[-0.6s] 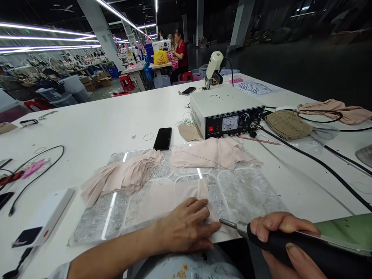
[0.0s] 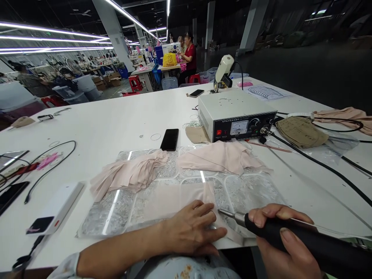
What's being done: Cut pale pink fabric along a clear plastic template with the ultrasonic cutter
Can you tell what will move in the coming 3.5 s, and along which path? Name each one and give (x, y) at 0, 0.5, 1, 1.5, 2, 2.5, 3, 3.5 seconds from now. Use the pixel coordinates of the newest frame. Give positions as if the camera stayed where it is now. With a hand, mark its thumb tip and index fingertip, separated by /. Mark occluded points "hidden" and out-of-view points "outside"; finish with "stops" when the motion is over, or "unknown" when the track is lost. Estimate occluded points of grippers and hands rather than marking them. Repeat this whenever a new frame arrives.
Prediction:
black ultrasonic cutter handpiece: (301, 241) (299, 236) (304, 229) (306, 236) (303, 234) (301, 235) (301, 233) (307, 246)
right hand: (281, 226)/(283, 220) (277, 219)/(278, 213) (264, 205)/(266, 201) (278, 217)/(278, 211) (275, 215)/(275, 210) (279, 218)/(278, 212) (268, 213)/(271, 213) (285, 230)/(284, 227)

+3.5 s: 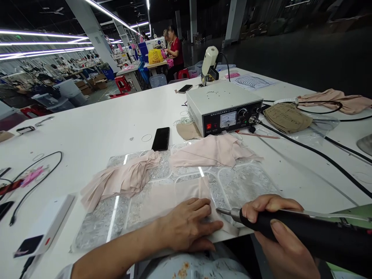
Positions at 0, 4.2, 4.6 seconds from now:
black ultrasonic cutter handpiece: (295, 232) hidden (299, 204)
pale pink fabric piece: (173, 198) (199, 216) (197, 213)
left hand: (219, 255)/(222, 224) (205, 211)/(212, 196) (208, 205)/(216, 192)

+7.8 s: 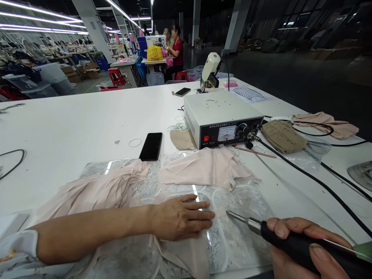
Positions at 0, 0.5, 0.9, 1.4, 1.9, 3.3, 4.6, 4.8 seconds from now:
black ultrasonic cutter handpiece: (306, 250) (307, 252) (308, 248) (302, 244) (292, 241) (299, 251) outside outside
pale pink fabric piece: (185, 247) (185, 248) (185, 248) (186, 247) (186, 248) (185, 250) (201, 240) (199, 234)
left hand: (200, 237)/(210, 226) (200, 238)/(210, 226) (200, 237)/(210, 226) (200, 237)/(210, 228) (199, 239)/(210, 228) (198, 238)/(210, 227) (194, 247)/(196, 236) (192, 231)/(197, 231)
right hand: (308, 244)/(310, 240) (304, 239)/(308, 241) (303, 237)/(306, 236) (293, 229)/(296, 228) (281, 228)/(282, 226) (276, 233)/(279, 233) (312, 256)/(315, 251) (327, 272)/(327, 265)

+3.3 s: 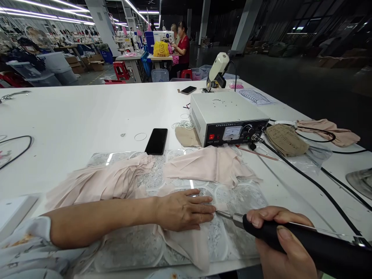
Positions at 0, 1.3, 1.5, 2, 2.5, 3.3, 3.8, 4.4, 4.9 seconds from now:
black ultrasonic cutter handpiece: (299, 240) outside outside outside outside outside (299, 271) (290, 261) (286, 253)
pale pink fabric piece: (187, 239) (204, 230) (202, 224) (211, 232) (216, 231) (213, 223) (202, 211) (200, 207) (199, 205)
left hand: (201, 228)/(212, 219) (197, 236)/(199, 226) (196, 221)/(200, 221) (205, 241)/(212, 235) (209, 239)/(215, 233) (214, 258)/(220, 232) (214, 257)/(219, 233) stops
right hand: (278, 224)/(281, 225) (311, 244)/(314, 240) (324, 258)/(324, 253) outside/(337, 268) outside/(327, 272) unknown

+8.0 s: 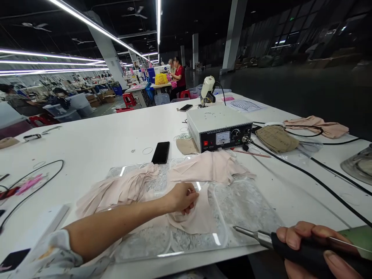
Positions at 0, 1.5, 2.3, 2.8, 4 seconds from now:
black ultrasonic cutter handpiece: hidden (325, 270) (320, 267) (313, 264) (312, 266)
pale pink fabric piece: (196, 217) (188, 227) (187, 227) (188, 230) (205, 198)
left hand: (197, 194)/(195, 200) (218, 220)/(221, 219) (217, 222)/(223, 226) (216, 227)/(221, 226) (221, 225)/(220, 221)

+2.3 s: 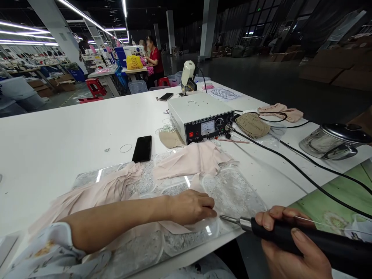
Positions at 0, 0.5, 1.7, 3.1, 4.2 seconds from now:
black ultrasonic cutter handpiece: (302, 241) (297, 240) (296, 242) (290, 233) (307, 239)
pale pink fabric piece: (179, 226) (181, 229) (195, 193) stops
right hand: (291, 228)/(293, 222) (295, 232)/(295, 225) (295, 232)/(294, 225) (280, 219)/(280, 219) (279, 221)/(279, 219)

